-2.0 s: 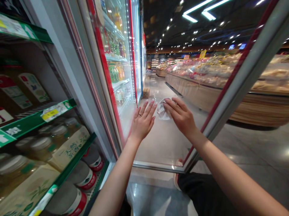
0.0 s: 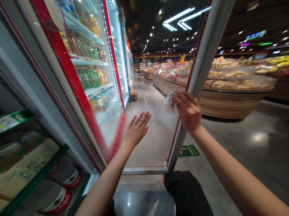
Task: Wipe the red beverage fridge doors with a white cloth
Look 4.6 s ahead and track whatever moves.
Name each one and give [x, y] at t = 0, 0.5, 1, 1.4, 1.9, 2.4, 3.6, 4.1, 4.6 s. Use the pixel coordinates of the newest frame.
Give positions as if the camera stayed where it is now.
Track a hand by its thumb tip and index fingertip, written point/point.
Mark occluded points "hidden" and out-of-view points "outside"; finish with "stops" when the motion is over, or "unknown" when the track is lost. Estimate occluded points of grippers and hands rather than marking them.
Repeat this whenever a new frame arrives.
white cloth: [171, 100] [177, 98] [174, 107] [172, 111] [168, 110] [160, 115] [150, 119] [147, 118] [143, 120]
red-trimmed glass fridge door: [140, 89] [139, 90] [140, 90] [141, 90] [139, 93] [136, 97] [136, 96] [137, 97] [138, 97]
left hand: [147, 126]/[150, 114] [147, 126]/[150, 115] [146, 126]/[150, 114] [145, 128]/[150, 115] [138, 132]/[141, 121] [135, 133]/[138, 121] [128, 133]/[131, 120] [127, 134]/[130, 121] [124, 134]/[127, 122]
right hand: [176, 104]/[170, 96] [182, 100]/[178, 94] [178, 108]/[175, 107] [174, 110]/[173, 110] [172, 111]/[169, 109] [162, 113]/[160, 112] [151, 118]/[149, 117] [149, 119]/[147, 118] [146, 120]/[142, 118]

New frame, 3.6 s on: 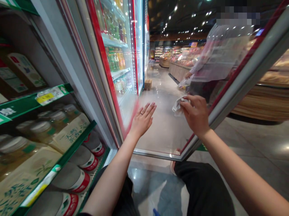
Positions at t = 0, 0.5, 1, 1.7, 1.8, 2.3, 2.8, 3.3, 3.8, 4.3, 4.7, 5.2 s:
white cloth: [179, 106] [176, 105] [171, 106] [158, 102] [157, 105] [149, 105] [141, 108] [131, 106] [121, 105] [116, 105] [118, 108] [118, 112]
red-trimmed glass fridge door: [165, 79] [166, 81] [167, 81] [165, 83] [164, 82] [157, 87] [155, 92] [151, 93] [147, 92] [144, 93] [142, 96] [141, 99]
left hand: [150, 118]/[156, 105] [150, 119]/[155, 106] [147, 119]/[151, 107] [140, 118]/[144, 105] [139, 118]/[143, 105] [132, 119]/[135, 106] [128, 119]/[129, 105] [123, 119]/[124, 104] [119, 117]/[117, 103] [116, 117]/[112, 102] [114, 118]/[111, 103] [111, 121]/[109, 108]
right hand: [181, 104]/[178, 104] [179, 105]/[176, 104] [175, 106]/[170, 104] [161, 101]/[157, 100] [160, 103]/[156, 102] [152, 104]/[147, 104] [142, 104]/[138, 104] [131, 103]/[129, 103] [121, 103]/[118, 103] [114, 102]/[113, 103] [118, 106]/[116, 106] [118, 111]/[116, 110]

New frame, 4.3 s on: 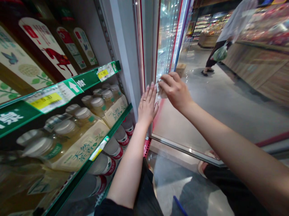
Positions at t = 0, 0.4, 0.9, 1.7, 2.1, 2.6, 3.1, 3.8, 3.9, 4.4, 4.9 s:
white cloth: [160, 89] [162, 93] [160, 97] [163, 97] [173, 95] [177, 98] [185, 100] [206, 104] [212, 102] [228, 108] [242, 107]
red-trimmed glass fridge door: [205, 75] [201, 78] [196, 84] [201, 77] [200, 80] [200, 81] [197, 85] [209, 83] [214, 80] [248, 67] [275, 58]
left hand: [156, 102]/[156, 85] [154, 103]/[155, 86] [151, 106]/[151, 91] [153, 106]/[155, 91] [156, 107]/[159, 91] [163, 109]/[168, 93] [166, 109]/[174, 94] [179, 114]/[193, 101] [181, 115]/[196, 103] [191, 120]/[209, 107] [229, 125]/[252, 111]
right hand: [161, 84]/[156, 86] [163, 90]/[159, 89] [161, 96]/[157, 95] [164, 97]/[159, 95] [174, 96]/[168, 91] [179, 98]/[173, 95] [187, 100]/[181, 96] [209, 105]/[205, 97] [215, 103]/[214, 95] [232, 109]/[236, 99] [238, 117]/[236, 108]

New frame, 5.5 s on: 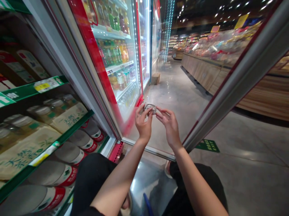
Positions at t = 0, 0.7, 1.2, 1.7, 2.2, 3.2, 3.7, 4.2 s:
white cloth: [150, 109] [160, 99] [172, 99] [185, 97] [201, 85] [196, 98] [192, 103] [188, 107]
red-trimmed glass fridge door: [159, 75] [161, 75] [163, 76] [163, 77] [170, 66] [171, 76] [171, 77] [172, 81]
left hand: [151, 112]/[150, 109] [158, 104]/[160, 99] [169, 105]/[174, 99] [181, 104]/[188, 98] [195, 94]/[209, 83] [195, 106]/[206, 99] [192, 110]/[201, 104] [186, 114]/[196, 109]
right hand: [164, 115]/[162, 112] [192, 122]/[189, 111] [197, 122]/[191, 110] [201, 122]/[207, 110] [201, 122]/[213, 110] [205, 124]/[214, 113] [204, 125]/[212, 112] [202, 127]/[205, 116]

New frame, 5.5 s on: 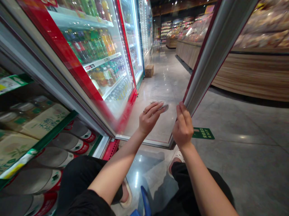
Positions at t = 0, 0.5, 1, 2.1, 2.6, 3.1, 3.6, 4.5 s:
white cloth: [161, 107] [151, 107] [140, 107] [121, 103] [118, 102] [113, 103] [109, 101] [101, 102]
red-trimmed glass fridge door: [144, 71] [142, 71] [139, 74] [131, 77] [129, 77] [120, 77] [118, 75] [109, 78]
left hand: [161, 112]/[167, 107] [150, 112]/[156, 109] [139, 113]/[145, 109] [122, 109]/[125, 103] [120, 110]/[124, 105] [115, 111]/[119, 107] [111, 108]/[114, 104] [102, 106]/[101, 103]
right hand: [181, 119]/[179, 106] [168, 117]/[164, 104] [161, 113]/[156, 100] [140, 114]/[139, 103] [138, 114]/[140, 103] [123, 117]/[120, 106] [120, 115]/[113, 102] [112, 114]/[102, 102]

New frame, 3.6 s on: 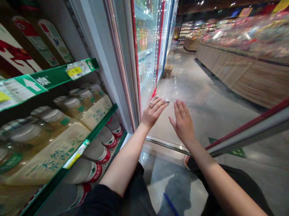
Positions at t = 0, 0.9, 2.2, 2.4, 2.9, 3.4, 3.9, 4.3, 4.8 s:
white cloth: [161, 100] [151, 100] [144, 109] [145, 106] [143, 108] [142, 107] [149, 107] [154, 107] [160, 108]
red-trimmed glass fridge door: [190, 73] [182, 75] [183, 78] [181, 79] [181, 82] [182, 83] [182, 84] [184, 86] [187, 88]
left hand: [162, 108]/[168, 104] [151, 104]/[152, 101] [143, 110]/[143, 108] [145, 108]/[145, 105] [143, 110]/[144, 107] [142, 109]/[142, 106] [148, 110]/[149, 108] [153, 111]/[155, 109] [158, 111]/[160, 109]
right hand: [170, 117]/[175, 102] [163, 115]/[165, 101] [167, 120]/[169, 108] [165, 122]/[167, 109] [167, 124]/[168, 112] [167, 125]/[168, 111] [170, 127]/[170, 113] [172, 128]/[173, 115] [178, 132]/[179, 118]

